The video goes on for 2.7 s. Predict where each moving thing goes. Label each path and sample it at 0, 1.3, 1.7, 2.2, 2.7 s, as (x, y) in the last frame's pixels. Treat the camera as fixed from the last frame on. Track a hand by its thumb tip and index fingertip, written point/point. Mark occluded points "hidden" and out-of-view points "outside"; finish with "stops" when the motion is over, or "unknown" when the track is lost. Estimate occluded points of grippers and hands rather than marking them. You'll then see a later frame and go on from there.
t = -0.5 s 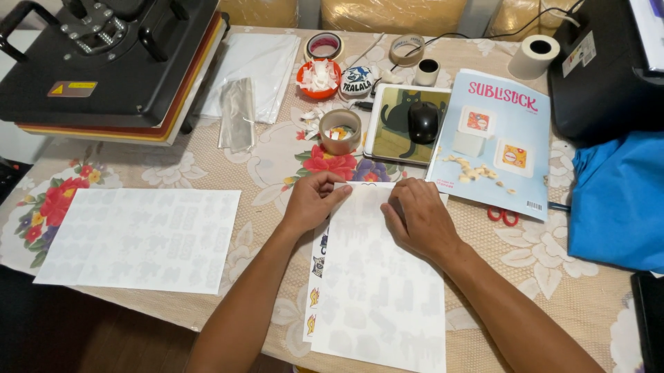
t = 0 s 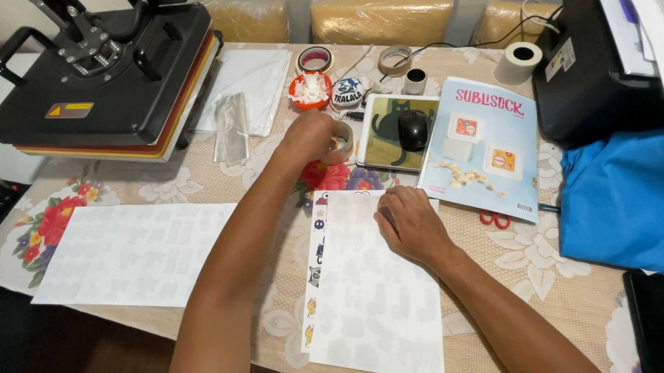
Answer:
left hand: (337, 151)/(342, 142) (342, 144)/(338, 138) (380, 214)/(384, 206) (364, 211)/(370, 201) (362, 208)/(373, 201)

